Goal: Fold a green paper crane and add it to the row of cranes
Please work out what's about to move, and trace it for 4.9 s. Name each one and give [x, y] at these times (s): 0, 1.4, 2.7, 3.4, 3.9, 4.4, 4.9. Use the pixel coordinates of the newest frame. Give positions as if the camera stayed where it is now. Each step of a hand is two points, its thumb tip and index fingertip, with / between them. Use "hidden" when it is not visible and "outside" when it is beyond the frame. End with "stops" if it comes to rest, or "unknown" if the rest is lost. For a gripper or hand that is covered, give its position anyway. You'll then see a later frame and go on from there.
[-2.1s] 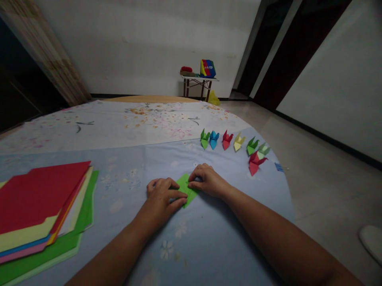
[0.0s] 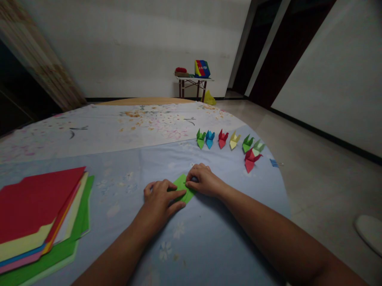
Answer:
right hand: [188, 185]/[188, 183] [187, 183]/[187, 175] [186, 190]/[187, 178] [187, 184]/[189, 180] [182, 188]/[183, 181] [182, 199]/[182, 178] [185, 215]/[181, 176]

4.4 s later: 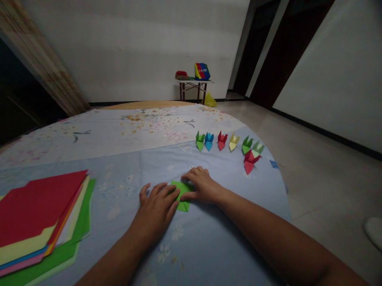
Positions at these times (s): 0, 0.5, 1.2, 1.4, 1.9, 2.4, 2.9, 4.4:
green folded origami paper: [181, 196] [182, 195] [180, 197] [179, 196] [175, 193] [176, 188] stops
left hand: [176, 202]/[181, 193] [175, 203]/[181, 193] [172, 200]/[180, 189] [167, 200]/[177, 190] [167, 202]/[176, 194] [171, 204]/[173, 194] [173, 198]/[174, 196] [176, 201]/[178, 193]
right hand: [181, 201]/[182, 180] [184, 217]/[180, 179] [184, 191]/[181, 185] [183, 186]/[182, 180] [183, 209]/[176, 193] [187, 192]/[179, 191] [187, 190]/[181, 190] [181, 190]/[177, 185]

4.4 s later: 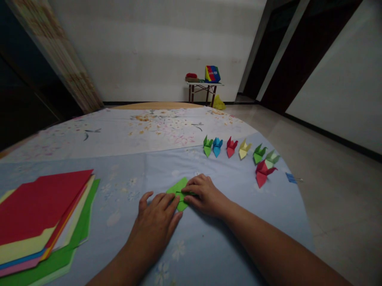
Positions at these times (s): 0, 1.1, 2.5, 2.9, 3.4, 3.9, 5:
left hand: [179, 212]/[182, 202] [180, 212]/[183, 198] [189, 221]/[192, 198] stops
right hand: [185, 199]/[182, 193] [202, 189]/[197, 189] [198, 193]/[198, 192] [202, 202]/[197, 199] [201, 204]/[193, 200] [204, 206]/[195, 201] [204, 202]/[199, 201]

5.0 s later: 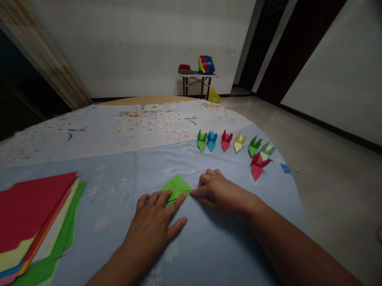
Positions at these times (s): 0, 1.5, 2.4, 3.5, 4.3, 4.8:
left hand: [182, 218]/[185, 196] [165, 225]/[174, 199] [165, 219]/[174, 203] [161, 217]/[173, 201] [164, 219]/[174, 201] [162, 215]/[171, 203]
right hand: [198, 199]/[192, 199] [189, 199]/[183, 198] [186, 199]/[181, 199] [182, 205]/[173, 198] stops

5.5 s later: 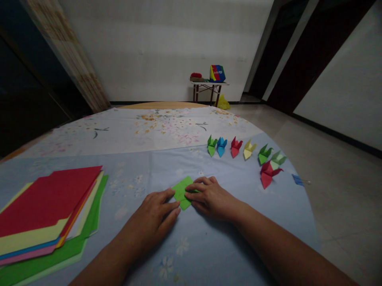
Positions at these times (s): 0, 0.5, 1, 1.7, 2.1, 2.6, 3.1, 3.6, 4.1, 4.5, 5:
left hand: [178, 213]/[182, 204] [182, 220]/[185, 193] [185, 223]/[188, 197] [184, 222]/[188, 196] [185, 220]/[191, 198] [184, 216]/[190, 199] [186, 214]/[190, 197] [179, 209]/[182, 197] [176, 201]/[178, 190] [173, 199]/[172, 180] [173, 192]/[170, 175]
right hand: [192, 204]/[184, 198] [192, 204]/[183, 198] [192, 209]/[185, 202] [204, 200]/[197, 197] [203, 200]/[196, 198] [199, 204]/[192, 198] [199, 203]/[192, 198] [201, 192]/[196, 189] [197, 192]/[194, 185] [191, 194]/[187, 171] [182, 196]/[181, 185]

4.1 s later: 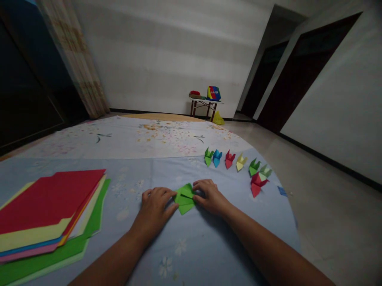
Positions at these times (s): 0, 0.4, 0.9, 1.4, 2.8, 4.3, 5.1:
left hand: [176, 204]/[178, 195] [174, 203]/[173, 185] [175, 195]/[172, 180] [176, 196]/[173, 181] [183, 214]/[182, 212] [178, 213]/[184, 211] [180, 213]/[184, 203]
right hand: [195, 198]/[192, 191] [190, 199]/[187, 177] [183, 199]/[182, 190] [186, 197]/[187, 198] [188, 212]/[188, 210] [188, 200]/[194, 199] [190, 201]/[193, 201]

